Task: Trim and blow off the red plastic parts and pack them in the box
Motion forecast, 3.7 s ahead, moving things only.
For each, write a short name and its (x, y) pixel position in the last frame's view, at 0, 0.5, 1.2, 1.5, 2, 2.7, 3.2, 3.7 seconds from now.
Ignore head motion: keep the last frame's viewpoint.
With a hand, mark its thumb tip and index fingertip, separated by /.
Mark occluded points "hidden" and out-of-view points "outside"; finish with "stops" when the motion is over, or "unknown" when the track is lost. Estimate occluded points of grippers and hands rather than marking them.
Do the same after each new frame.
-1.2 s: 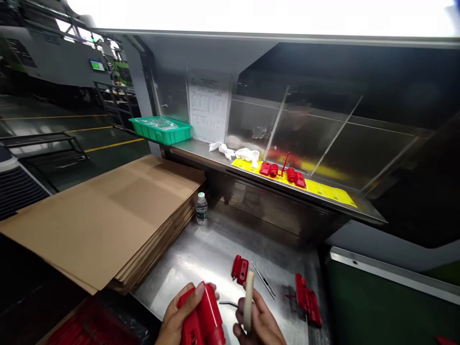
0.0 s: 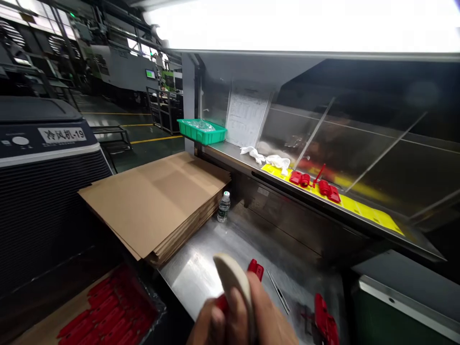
red plastic part: hidden hidden (213, 312) (227, 308) (224, 293) (229, 271) (221, 268) (226, 267)
beige half-round pad: hidden (233, 303) (216, 291) stops
orange air blow gun: outside outside (266, 322) (264, 331) (268, 334) (267, 325) (266, 325) (269, 321)

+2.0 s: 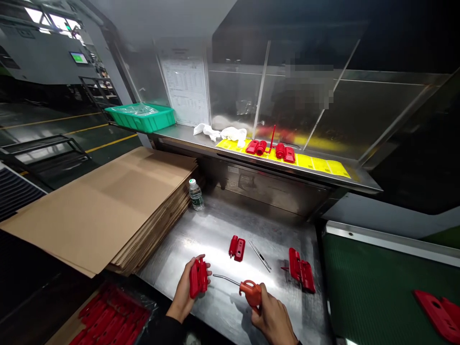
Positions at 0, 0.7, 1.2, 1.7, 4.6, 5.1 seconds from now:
red plastic part: (198, 277) (199, 256) (196, 255) (198, 252) hidden hidden
red plastic part: (236, 248) (236, 248) (236, 248) (236, 248) (236, 248) (225, 245)
orange air blow gun: (251, 292) (249, 287) (248, 286) (249, 282) stops
left hand: (199, 257)/(206, 255) (200, 248)/(201, 244) (183, 249)/(196, 244) (182, 245)/(192, 243) unknown
right hand: (260, 310)/(257, 286) (258, 302)/(255, 278) (255, 303)/(254, 280) (255, 298)/(251, 278) unknown

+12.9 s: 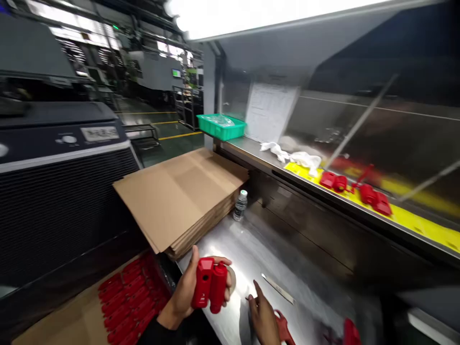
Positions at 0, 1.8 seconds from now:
red plastic part: (211, 285) (230, 257)
left hand: (201, 247)/(228, 261) (217, 250)/(230, 246)
right hand: (257, 295)/(256, 282) outside/(300, 322)

